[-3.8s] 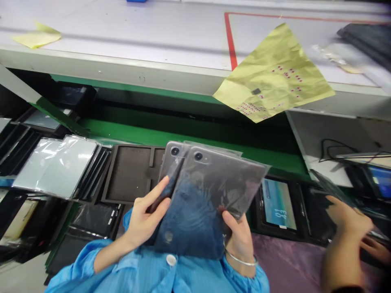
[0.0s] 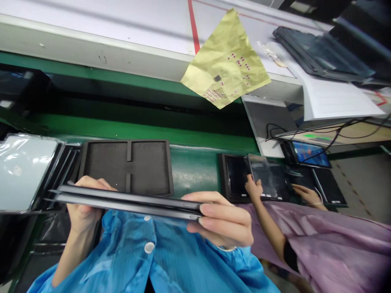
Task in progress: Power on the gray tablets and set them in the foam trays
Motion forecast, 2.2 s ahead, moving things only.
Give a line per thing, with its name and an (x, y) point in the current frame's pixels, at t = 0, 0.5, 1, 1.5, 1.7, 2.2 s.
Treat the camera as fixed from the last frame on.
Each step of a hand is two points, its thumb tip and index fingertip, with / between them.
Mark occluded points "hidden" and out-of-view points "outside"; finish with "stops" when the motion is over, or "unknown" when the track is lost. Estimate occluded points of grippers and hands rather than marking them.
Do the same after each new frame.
gray tablet in plastic sleeve: (129, 198) (134, 198) (138, 195) (141, 194) (137, 194) (136, 194)
gray tablet in plastic sleeve: (127, 208) (131, 209) (136, 204) (137, 202) (133, 202) (133, 203)
left hand: (85, 211)/(106, 192) (88, 209)/(105, 192) (93, 210)/(106, 193) (94, 210)/(108, 193) (96, 209)/(107, 193) (101, 209)/(111, 196)

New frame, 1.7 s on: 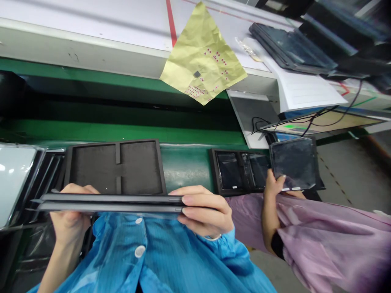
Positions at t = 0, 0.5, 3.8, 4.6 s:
gray tablet in plastic sleeve: (117, 199) (117, 199) (137, 179) (128, 190)
gray tablet in plastic sleeve: (114, 208) (113, 208) hidden (177, 181)
left hand: (72, 219)/(89, 201) (78, 219)/(93, 203) (122, 183)/(112, 168) (115, 190)/(89, 161)

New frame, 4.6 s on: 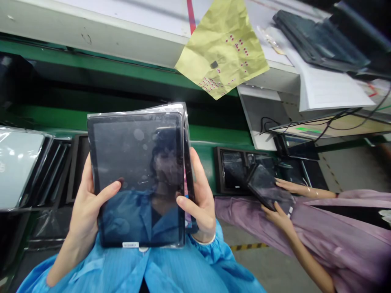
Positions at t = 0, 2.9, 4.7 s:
gray tablet in plastic sleeve: (137, 180) (172, 169) (172, 166)
gray tablet in plastic sleeve: (188, 175) (200, 172) (198, 169)
left hand: (124, 179)/(97, 149) (160, 180)/(158, 168) unknown
right hand: (175, 198)/(193, 151) (210, 167)/(208, 168) (163, 191)/(165, 189)

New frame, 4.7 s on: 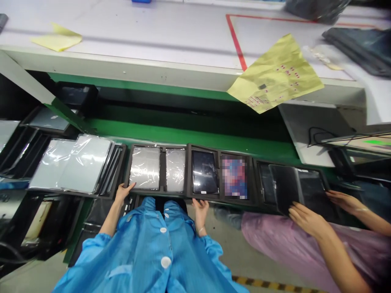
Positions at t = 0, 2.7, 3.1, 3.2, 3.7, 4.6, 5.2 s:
gray tablet in plastic sleeve: (205, 173) (193, 145) (205, 142) (208, 140) (229, 150) (222, 151) (222, 151)
gray tablet in plastic sleeve: (235, 177) (230, 155) (234, 167) (233, 167) (230, 178) (221, 180) (221, 180)
black foam tray: (220, 175) (206, 151) (215, 156) (216, 154) (224, 165) stops
right hand: (196, 196)/(197, 195) (231, 174)/(234, 175) (228, 184)/(229, 186) (226, 186)/(226, 188) (212, 197)/(212, 200) (160, 184)/(170, 167) (163, 188)/(169, 169)

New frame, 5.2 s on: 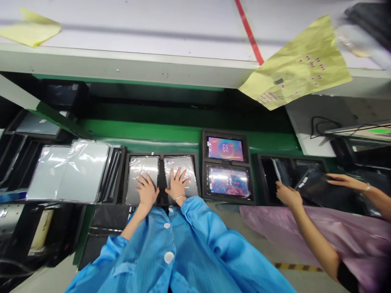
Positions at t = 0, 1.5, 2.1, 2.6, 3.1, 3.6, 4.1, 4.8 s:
gray tablet in plastic sleeve: (142, 179) (145, 190) (148, 196) (139, 219) (137, 212) (174, 210) (177, 201) (145, 182)
gray tablet in plastic sleeve: (181, 177) (180, 184) (205, 191) (208, 203) (182, 219) (177, 222) (181, 218) (184, 219)
left hand: (156, 187)/(146, 174) (140, 184)/(136, 175) (135, 194)/(132, 176) (147, 216)/(134, 197) (153, 234)/(136, 184) (149, 237)/(143, 188) (154, 222)/(141, 186) (155, 233)/(141, 188)
right hand: (166, 189)/(171, 169) (185, 187)/(193, 185) (215, 194)/(219, 178) (215, 212)/(223, 194) (197, 219)/(211, 193) (185, 224)/(207, 192) (179, 225)/(187, 219) (195, 226)/(202, 204)

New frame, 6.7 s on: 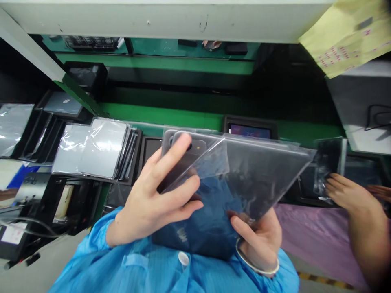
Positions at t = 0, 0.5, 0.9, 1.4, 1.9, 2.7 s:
gray tablet in plastic sleeve: (167, 146) (166, 152) (165, 153) (165, 153) (214, 198) (200, 206)
gray tablet in plastic sleeve: (223, 191) (226, 195) (226, 195) (241, 199) (221, 217) (198, 220)
left hand: (193, 198)/(202, 182) (194, 203)/(195, 191) (196, 202)/(193, 191) (196, 206)/(189, 192) (180, 198)/(163, 154) (170, 194)/(175, 184)
right hand: (227, 212)/(238, 197) (225, 214)/(234, 203) (224, 215)/(234, 204) (226, 225)/(243, 220) (224, 212)/(223, 204) (246, 219)/(230, 201)

